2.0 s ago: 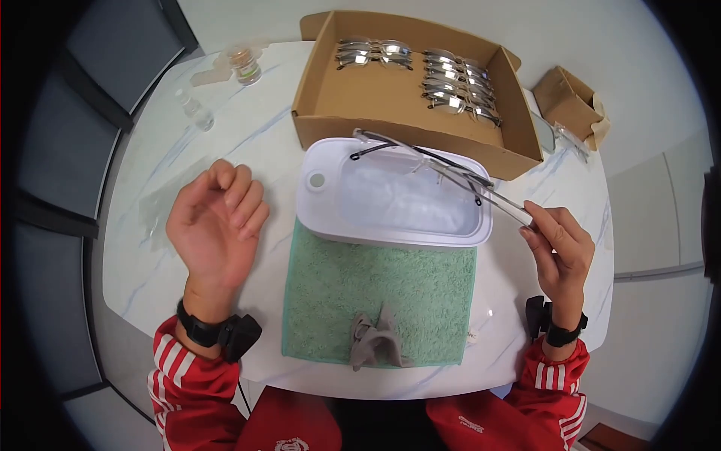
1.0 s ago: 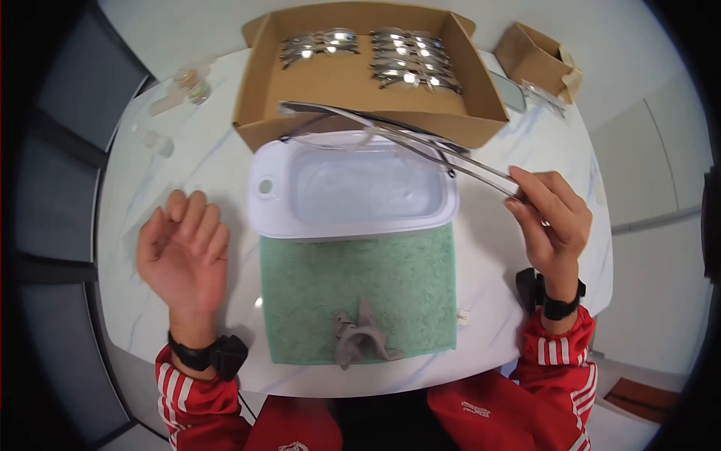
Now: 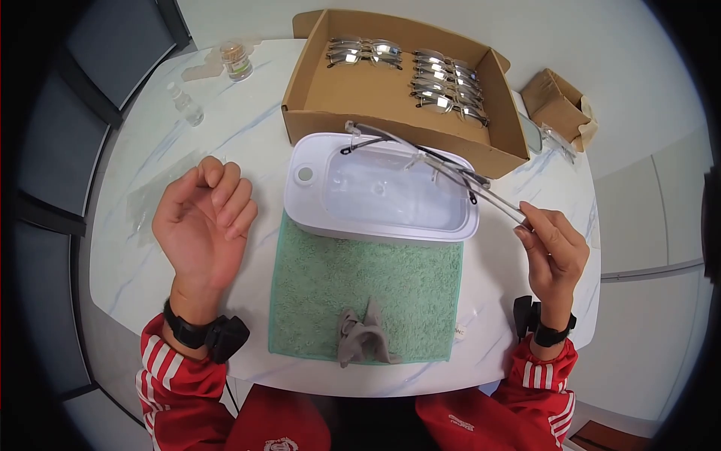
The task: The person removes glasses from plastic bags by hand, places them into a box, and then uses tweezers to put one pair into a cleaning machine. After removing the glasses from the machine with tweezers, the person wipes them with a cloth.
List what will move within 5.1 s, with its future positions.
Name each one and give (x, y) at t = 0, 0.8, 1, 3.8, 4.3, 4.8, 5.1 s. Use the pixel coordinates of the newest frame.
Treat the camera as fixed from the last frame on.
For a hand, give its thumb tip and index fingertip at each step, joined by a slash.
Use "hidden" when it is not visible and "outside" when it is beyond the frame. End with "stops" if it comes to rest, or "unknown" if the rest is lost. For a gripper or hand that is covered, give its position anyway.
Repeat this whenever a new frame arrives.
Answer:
eyeglasses with black temples: (417, 153) (420, 149) (419, 149) (424, 148) (422, 147) (435, 140) (426, 142)
long metal tweezers: (501, 204) (502, 198) (502, 198) (504, 198) (510, 202) (523, 201) (516, 199)
right hand: (519, 232)/(522, 205) (522, 228)/(522, 198) (522, 227)/(522, 197) (523, 225)/(522, 195) (529, 222)/(537, 199) (537, 223)/(547, 199) (533, 224)/(539, 197)

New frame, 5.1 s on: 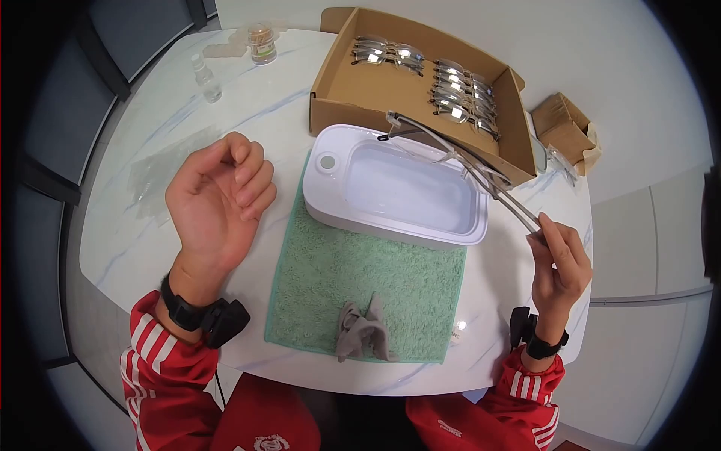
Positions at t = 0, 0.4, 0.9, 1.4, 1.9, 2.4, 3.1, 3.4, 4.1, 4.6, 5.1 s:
eyeglasses with black temples: (451, 150) (479, 128) (441, 175) (450, 169) (392, 248) (373, 260) stops
long metal tweezers: (523, 213) (531, 205) (503, 231) (506, 228) (485, 264) (476, 291) (586, 256) (540, 228) (528, 237) stops
right hand: (536, 238)/(545, 214) (535, 248)/(532, 223) (523, 247)/(505, 241) (526, 245)/(509, 236) (500, 291)/(500, 266) (477, 312)/(474, 289) (581, 284)/(587, 273) (539, 242)/(543, 238) (542, 202)/(545, 191) (464, 253)/(458, 252) (493, 238)/(479, 246)

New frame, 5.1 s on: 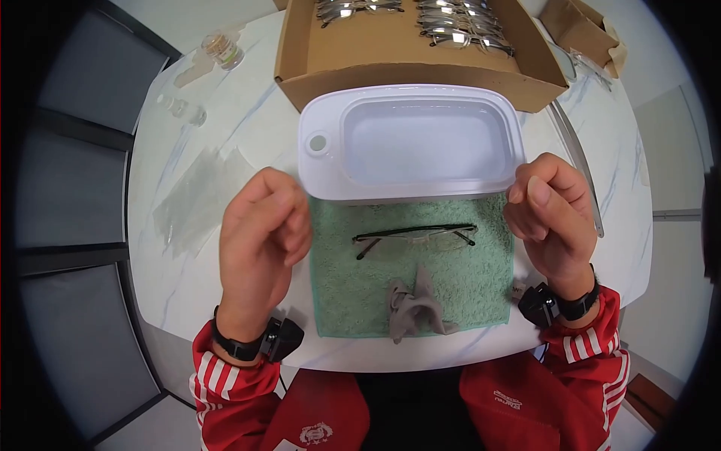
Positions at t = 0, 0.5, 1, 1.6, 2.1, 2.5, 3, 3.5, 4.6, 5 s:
eyeglasses with black temples: (415, 236) (415, 236) (418, 231) (423, 231) (415, 244) (411, 233) (442, 228) (428, 232) (379, 233) (407, 227)
left hand: (280, 187)/(285, 212) (335, 253)/(347, 232) (348, 258)/(362, 234) (356, 255)/(369, 234) (348, 233)/(358, 221) (342, 213)/(347, 204) (468, 220)/(454, 210) (436, 214)/(426, 206) (326, 229)/(327, 213) (358, 225)/(371, 215)
right hand: (535, 184)/(520, 198) (530, 186)/(513, 200) (519, 198)/(505, 206) (507, 208)/(496, 215) (521, 202)/(509, 210) (524, 196)/(513, 199) (510, 233)/(520, 226) (491, 237)/(505, 231) (521, 236)/(519, 240) (546, 220)/(554, 219)

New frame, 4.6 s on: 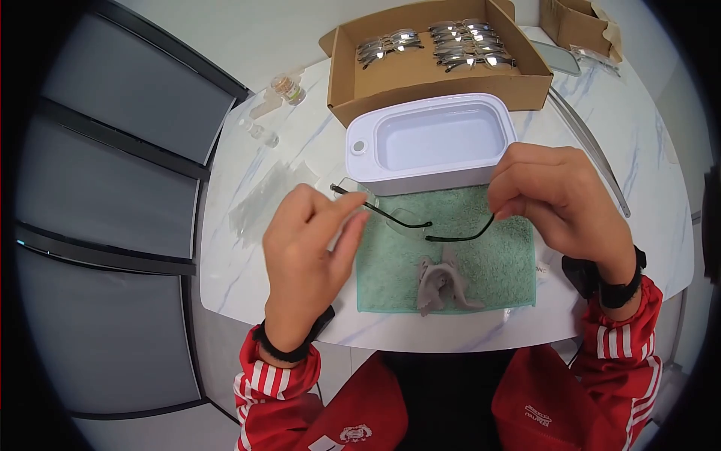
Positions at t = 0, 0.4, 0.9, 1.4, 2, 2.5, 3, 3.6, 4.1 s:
eyeglasses with black temples: (400, 218) (427, 214) (426, 211) (418, 211) (437, 231) (387, 230) (313, 270) (399, 225) (386, 247)
gray lens cloth: (444, 283) (444, 283) (444, 283) (444, 283) (444, 283) (444, 283) (444, 283) (496, 230) (480, 224)
left hand: (357, 213)/(355, 198) (387, 215)/(394, 204) (395, 213)/(397, 197) (374, 211)/(366, 182) (432, 260)/(426, 225) (373, 232)/(369, 228) (299, 264)/(293, 259) (373, 222)/(370, 225) (387, 197)/(390, 205)
right hand: (518, 206)/(508, 204) (536, 186)/(543, 182) (528, 191)/(535, 185) (524, 170)/(523, 168) (503, 160)/(499, 160) (496, 162)/(479, 143) (442, 265)/(440, 244) (511, 222)/(509, 220) (492, 206)/(489, 205)

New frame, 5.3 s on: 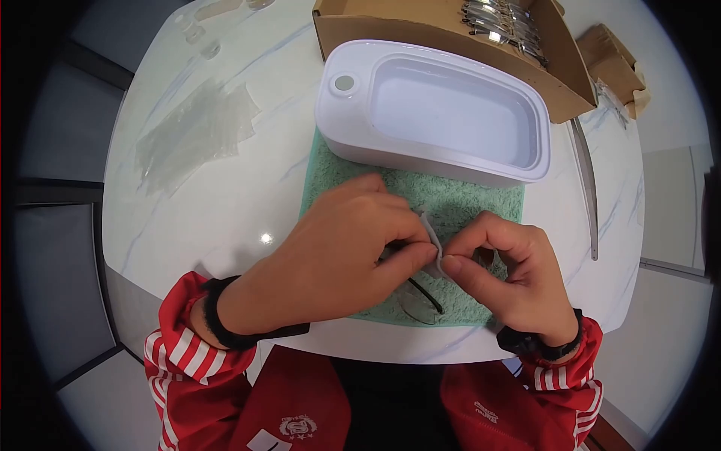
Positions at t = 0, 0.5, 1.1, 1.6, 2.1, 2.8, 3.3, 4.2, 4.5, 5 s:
eyeglasses with black temples: (406, 293) (387, 297) (368, 304) (378, 301) (367, 300) (367, 298) (375, 296) (378, 281) (387, 275) (405, 281)
gray lens cloth: (433, 245) (444, 244) (450, 247) (449, 243) (477, 239) (454, 250) (441, 239) (436, 261) (444, 253) (462, 236)
left hand: (419, 257)/(415, 253) (391, 259)/(386, 258) (383, 258)/(372, 263) (395, 263)/(382, 266) (375, 260)/(366, 263) (384, 269)/(371, 269) (389, 259)/(380, 262) (382, 260)/(375, 263) (386, 253)/(382, 252) (395, 257)/(388, 254)
right hand: (451, 273)/(453, 266) (469, 263)/(476, 258) (461, 262)/(468, 258) (474, 263)/(480, 261) (509, 258)/(515, 254) (491, 263)/(496, 262) (468, 264)/(472, 257) (464, 270)/(463, 261) (458, 270)/(461, 249) (496, 244)/(490, 205)

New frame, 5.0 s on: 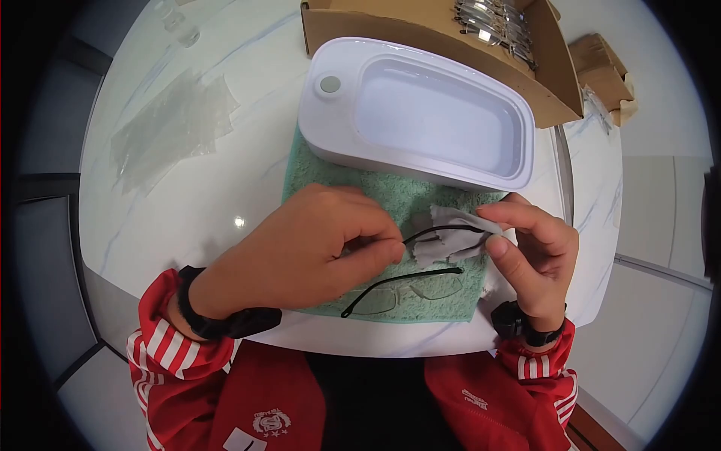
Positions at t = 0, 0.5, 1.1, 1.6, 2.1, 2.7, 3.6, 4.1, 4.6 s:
eyeglasses with black temples: (403, 281) (390, 278) (391, 277) (393, 276) (387, 273) (388, 277) (399, 262) (400, 267) (429, 282)
gray lens cloth: (453, 236) (443, 242) (452, 237) (456, 234) (446, 238) (455, 241) (455, 235) (455, 261) (446, 264)
left hand: (394, 258)/(386, 254) (386, 254)/(377, 259) (387, 249)/(385, 255) (389, 242)/(387, 251) (390, 242)/(386, 251) (396, 252)/(391, 253) (392, 245)/(387, 256) (390, 258)/(390, 265) (416, 284)/(417, 286)
right hand: (489, 245)/(485, 209) (477, 256)/(475, 233) (480, 238)/(484, 234) (480, 243)/(487, 231) (480, 251)/(479, 236) (475, 252)/(489, 242) (487, 253)/(489, 245) (486, 267)/(489, 268) (461, 298)/(458, 295)

